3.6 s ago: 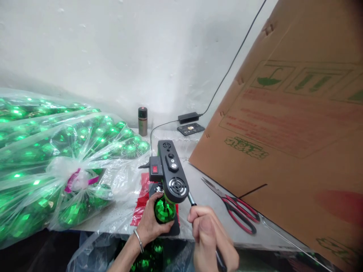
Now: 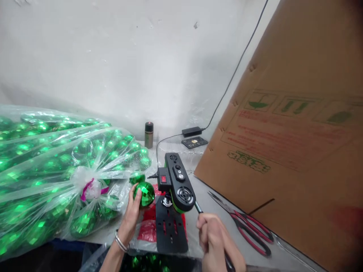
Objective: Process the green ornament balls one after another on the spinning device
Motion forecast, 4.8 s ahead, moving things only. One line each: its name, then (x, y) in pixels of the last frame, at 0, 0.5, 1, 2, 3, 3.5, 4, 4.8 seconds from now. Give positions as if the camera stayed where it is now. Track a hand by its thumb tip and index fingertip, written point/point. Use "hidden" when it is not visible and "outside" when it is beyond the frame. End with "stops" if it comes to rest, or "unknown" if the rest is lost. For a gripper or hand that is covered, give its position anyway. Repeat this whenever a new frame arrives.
green faceted ornament ball: (144, 195) (165, 218) (173, 227) (173, 229) (173, 228) (173, 228) (172, 225) hidden
metal press lever with black grip: hidden (215, 238) (216, 241) (213, 244) (211, 244) (205, 247) (217, 234) (210, 243)
left hand: (139, 185)/(139, 184) (168, 223)/(156, 204) (171, 233)/(165, 212) (177, 237)/(169, 212) (177, 235)/(168, 211) (176, 234)/(168, 211) (175, 233)/(166, 210) (132, 187)/(125, 180)

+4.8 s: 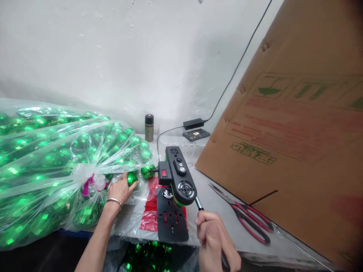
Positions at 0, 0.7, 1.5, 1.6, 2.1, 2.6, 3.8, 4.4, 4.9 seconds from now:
green faceted ornament ball: (130, 180) (170, 212) (174, 215) (174, 215) (175, 215) (174, 214) (173, 212) (174, 214) hidden
metal press lever with black grip: (212, 235) (219, 228) (217, 233) (216, 235) (213, 236) (213, 236) (211, 235) stops
left hand: (134, 180)/(126, 173) (172, 221)/(163, 198) (179, 226)/(169, 200) (179, 227)/(169, 200) (180, 227)/(171, 202) (180, 225)/(170, 200) (180, 223)/(169, 199) (180, 221)/(169, 197) unknown
right hand: (210, 220)/(199, 246) (216, 206)/(208, 238) (213, 216)/(203, 243) (213, 220)/(201, 244) (213, 222)/(199, 246) (216, 224)/(201, 248) (212, 229)/(195, 245) (210, 227)/(195, 241) (207, 218)/(197, 242)

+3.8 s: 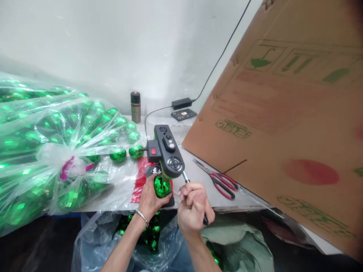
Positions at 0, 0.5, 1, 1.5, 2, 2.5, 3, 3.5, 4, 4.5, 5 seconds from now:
green faceted ornament ball: (118, 155) (118, 155) (118, 155) (123, 153) (148, 184) (161, 189) stops
metal press lever with black grip: (195, 199) (195, 199) (195, 197) (195, 198) (205, 191) (204, 194) (201, 197) (198, 201) stops
right hand: (197, 194)/(182, 209) (195, 193)/(181, 205) (193, 186)/(183, 206) (190, 189)/(183, 208) (204, 171)/(192, 199) (202, 178)/(188, 197) (200, 185)/(186, 205) (196, 192)/(185, 209) (201, 190)/(185, 209) stops

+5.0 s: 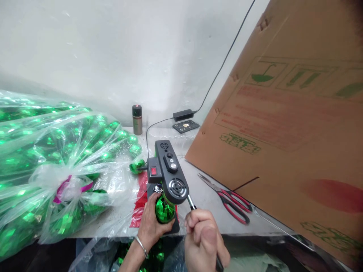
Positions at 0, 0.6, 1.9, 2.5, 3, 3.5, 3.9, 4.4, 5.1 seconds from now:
green faceted ornament ball: (137, 166) (137, 166) (133, 169) (144, 205) (161, 210) (158, 205) (155, 203) (160, 206) (160, 206)
metal press lever with black grip: (204, 233) (191, 231) (201, 229) (212, 229) stops
left hand: (169, 217)/(160, 194) (170, 217)/(161, 194) (142, 168)/(136, 159) (141, 199)/(142, 191) (162, 218)/(155, 195) (158, 208)/(151, 189) (154, 197)/(151, 189) (162, 207)/(153, 192) (161, 210)/(154, 191)
right hand: (209, 222)/(189, 245) (195, 233)/(179, 241) (200, 219)/(188, 241) (211, 205)/(200, 239) (207, 209)/(193, 235) (205, 210)/(196, 238) (206, 210)/(201, 241) (204, 210)/(197, 238) (205, 213)/(193, 238)

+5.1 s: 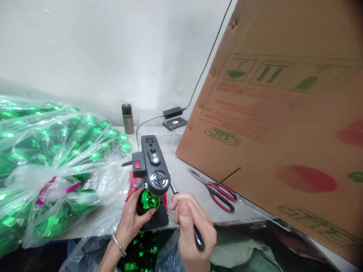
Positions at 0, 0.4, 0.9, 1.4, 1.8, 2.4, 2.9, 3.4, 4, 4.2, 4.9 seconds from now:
green faceted ornament ball: (149, 201) (144, 198) (150, 202) (148, 202) (144, 198) (150, 201) (155, 207) (153, 203) (155, 204) stops
left hand: (152, 206)/(145, 188) (143, 198)/(139, 187) (153, 207)/(144, 191) (149, 206)/(139, 191) (141, 200)/(136, 187) (151, 208)/(145, 190) (156, 216)/(148, 198) (154, 214)/(150, 190) (158, 215)/(151, 190) stops
right hand: (183, 202)/(172, 225) (186, 201)/(176, 229) (185, 201)/(173, 225) (184, 196)/(172, 222) (185, 196)/(175, 221) (181, 192)/(177, 217) (183, 196)/(175, 217) (183, 199)/(173, 214) (182, 201)/(175, 220) (183, 204)/(173, 223) (184, 207)/(172, 222)

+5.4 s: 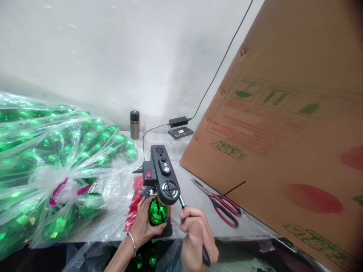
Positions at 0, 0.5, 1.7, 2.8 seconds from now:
right hand: (193, 220)/(180, 234) (192, 222)/(178, 235) (186, 227)/(175, 239) unknown

